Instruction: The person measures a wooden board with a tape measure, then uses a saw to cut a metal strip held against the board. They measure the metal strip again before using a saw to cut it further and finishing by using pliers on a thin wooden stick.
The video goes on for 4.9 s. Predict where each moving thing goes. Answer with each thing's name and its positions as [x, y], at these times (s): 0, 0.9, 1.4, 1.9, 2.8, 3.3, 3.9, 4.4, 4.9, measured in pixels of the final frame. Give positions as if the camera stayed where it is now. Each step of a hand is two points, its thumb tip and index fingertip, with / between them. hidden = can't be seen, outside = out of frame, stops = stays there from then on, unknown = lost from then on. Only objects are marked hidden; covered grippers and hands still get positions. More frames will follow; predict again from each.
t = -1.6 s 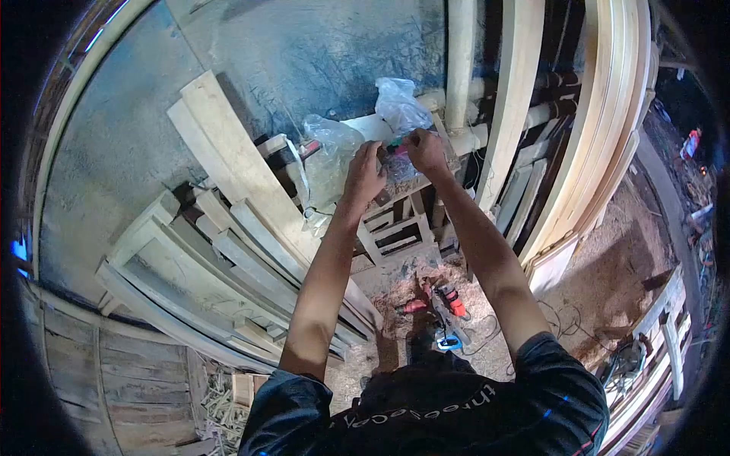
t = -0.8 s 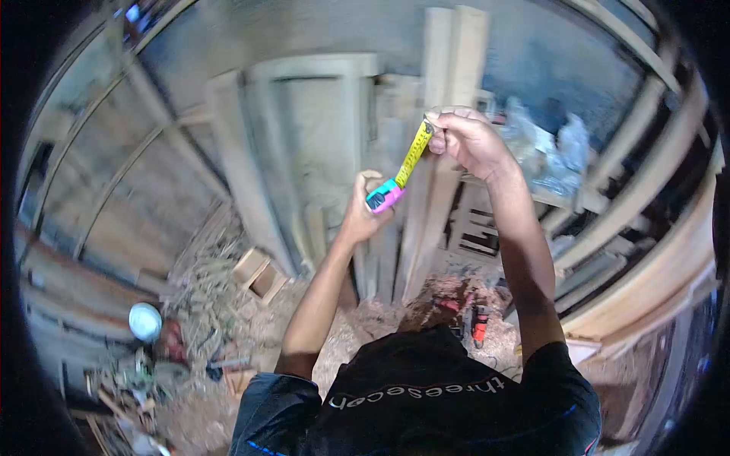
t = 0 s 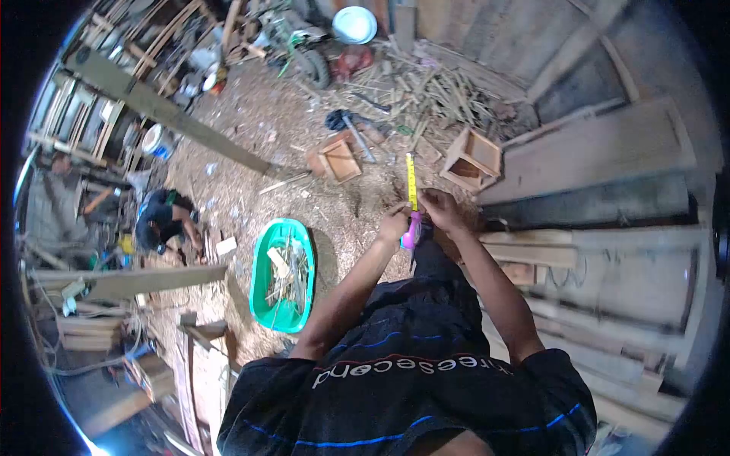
pink and turquoise tape measure: [412, 231] [368, 116] [382, 121] [373, 138] [376, 118] [369, 131] [366, 133] stops
wooden framed panel with one leg: [339, 162] [339, 162] [339, 162] [339, 161] [317, 140] [324, 146] stops
left hand: [410, 204]/[417, 206] [360, 106]/[368, 107] [364, 114]/[367, 117] [339, 147]/[330, 152] [317, 134]/[314, 125] [328, 136]/[323, 131] [328, 130]/[321, 129] [328, 130]/[321, 131] [327, 130]/[325, 121]
right hand: [418, 195]/[416, 195] [370, 107]/[372, 99] [376, 115]/[375, 117] [364, 133]/[366, 137] [371, 111]/[370, 115] [361, 125]/[364, 130] [358, 127]/[360, 133] stops

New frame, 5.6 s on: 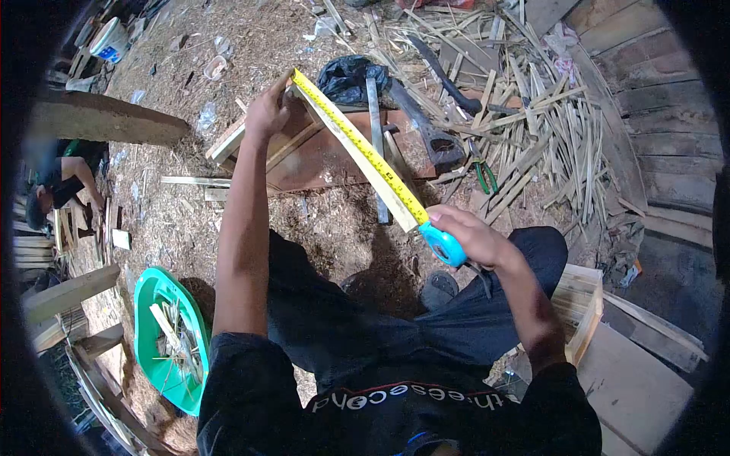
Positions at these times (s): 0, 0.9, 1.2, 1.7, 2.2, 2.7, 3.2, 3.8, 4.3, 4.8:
pink and turquoise tape measure: [443, 244] [435, 257] [433, 259] [429, 253] [433, 254] [437, 254] [434, 254] [474, 204] [441, 218] [420, 194]
wooden framed panel with one leg: [275, 137] [278, 138] [278, 138] [277, 138] [276, 138] [278, 140] [278, 140] [275, 138] [270, 146] [311, 162]
left hand: [285, 96]/[290, 68] [286, 99]/[292, 70] [288, 98]/[292, 70] [288, 98]/[292, 71] [289, 98]/[291, 72] [292, 99]/[293, 73] [293, 100]/[295, 73] [293, 96]/[282, 72] [269, 94]/[251, 92] [264, 192]/[274, 186]
right hand: [434, 215]/[424, 223] [421, 255]/[428, 232] [420, 257]/[429, 230] [416, 251]/[426, 228] [420, 239]/[417, 232] [432, 234]/[418, 230] [436, 235]/[427, 224] [460, 189]/[456, 186] [426, 195]/[426, 201] [423, 175]/[419, 161]

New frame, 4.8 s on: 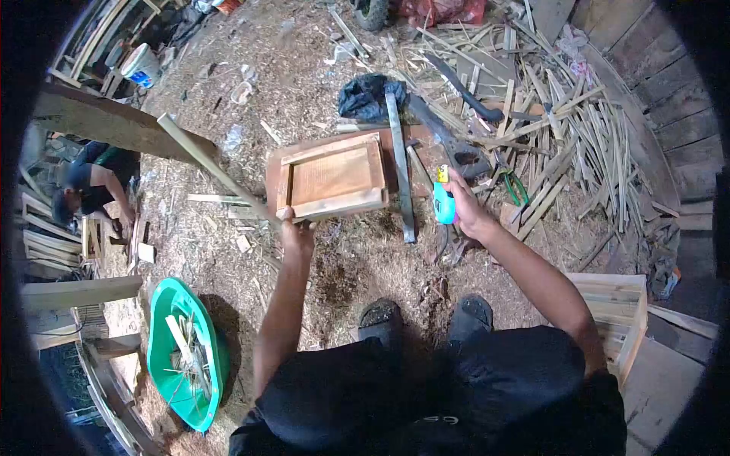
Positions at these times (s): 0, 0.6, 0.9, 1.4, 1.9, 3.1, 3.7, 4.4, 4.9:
pink and turquoise tape measure: [444, 204] [429, 249] [438, 254] [451, 262] [444, 261] [425, 215] [436, 227] [426, 245] [423, 249]
flat grey metal strip: [400, 165] [400, 165] [400, 165] [401, 175] [403, 182] [405, 179] [404, 162] [350, 168] [350, 168]
left hand: [284, 207]/[294, 202] [322, 231]/[332, 235] [372, 241]/[373, 235] [389, 228]/[393, 227] [408, 232]/[402, 220] [406, 229]/[400, 222] [415, 217]/[415, 212] [367, 188]/[370, 184] [368, 190]/[372, 187]
right hand: [445, 182]/[442, 170] [418, 237]/[430, 230] [419, 256]/[433, 232] [404, 243]/[410, 242] [438, 280]/[447, 241] [422, 188]/[410, 203] [434, 208]/[421, 205] [414, 243]/[421, 218] [412, 247]/[420, 215]

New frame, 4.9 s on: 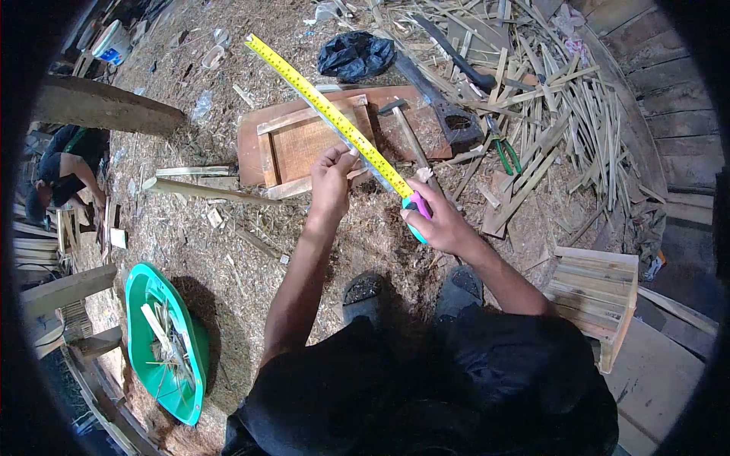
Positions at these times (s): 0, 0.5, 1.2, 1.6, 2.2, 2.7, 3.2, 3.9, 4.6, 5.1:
pink and turquoise tape measure: [416, 217] [415, 218] [413, 218] [432, 199] [415, 226] [426, 235] stops
wooden framed panel with one leg: [313, 145] [313, 145] [313, 145] [313, 145] [313, 145] [313, 145] [317, 146] [342, 133] [536, 150] [548, 157]
flat grey metal strip: [332, 128] [336, 125] [342, 126] [346, 130] [334, 133] [340, 130] [301, 130] [261, 85] [565, 107] [566, 149]
left hand: [354, 151]/[358, 147] [358, 149]/[363, 144] [362, 149]/[367, 145] [360, 157]/[365, 157] [354, 165]/[361, 163] [377, 173]/[380, 167] [314, 205]/[309, 207] [294, 173]/[285, 172] [539, 144]/[532, 129] [517, 161]/[521, 146]
right hand: [405, 215]/[413, 179] [401, 214]/[410, 178] [401, 217]/[410, 186] [419, 195]/[431, 164] [406, 232]/[420, 199] [404, 206]/[402, 204] [369, 154]/[381, 146] [395, 142]/[414, 132] [562, 185]/[570, 188] [600, 173]/[595, 168]

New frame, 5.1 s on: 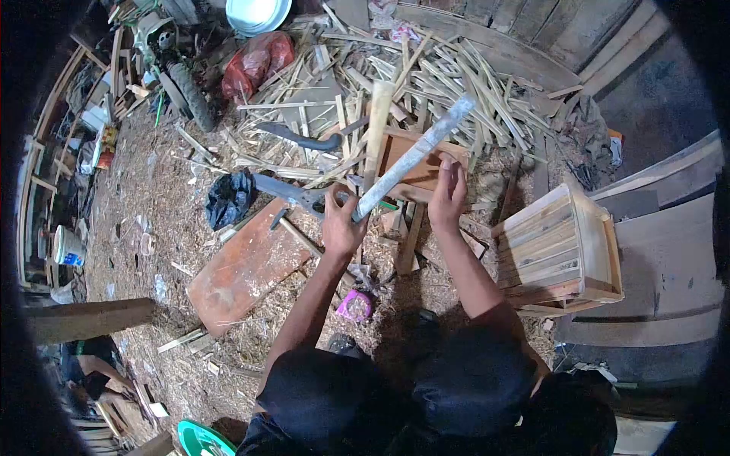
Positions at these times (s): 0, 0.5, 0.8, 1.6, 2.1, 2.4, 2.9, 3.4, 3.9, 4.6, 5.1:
flat grey metal strip: [413, 156] [324, 191] [244, 273] [248, 281] [253, 283] [243, 268] [234, 263] stops
hammer with wooden handle: [302, 238] [302, 238] [302, 238] [318, 228] [326, 237] [329, 241] [288, 205] [282, 205] [280, 203] [280, 198] [280, 212]
left hand: [365, 213]/[357, 200] [322, 260]/[316, 254] [264, 270]/[258, 266] [287, 271]/[279, 254] [287, 266]/[282, 255] [268, 238]/[260, 232] [252, 225]/[244, 222] stops
right hand: [440, 161]/[438, 157] [328, 188]/[326, 180] [318, 252]/[322, 244] [336, 257]/[343, 245] [348, 268]/[355, 267] [348, 270]/[354, 266] [304, 233]/[309, 225] [301, 230]/[302, 218] [301, 224]/[302, 214] [300, 223]/[299, 211] [302, 228]/[300, 216]

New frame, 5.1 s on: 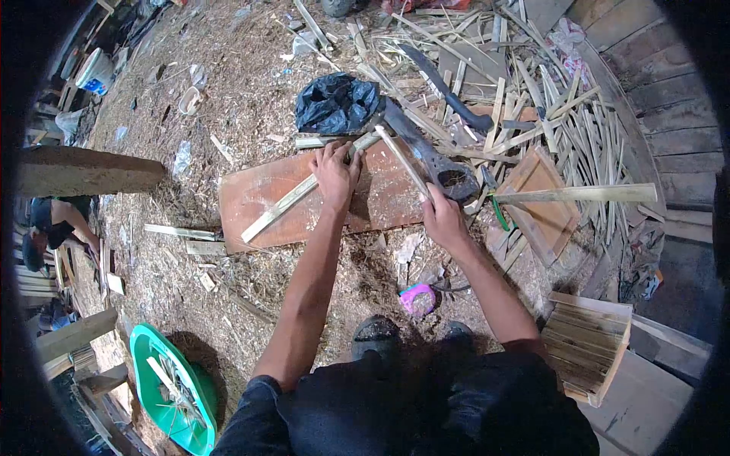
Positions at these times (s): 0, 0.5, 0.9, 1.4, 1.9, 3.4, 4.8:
hammer with wooden handle: [403, 161] [405, 162] [405, 155] [403, 159] [416, 138] [401, 154] [401, 153]

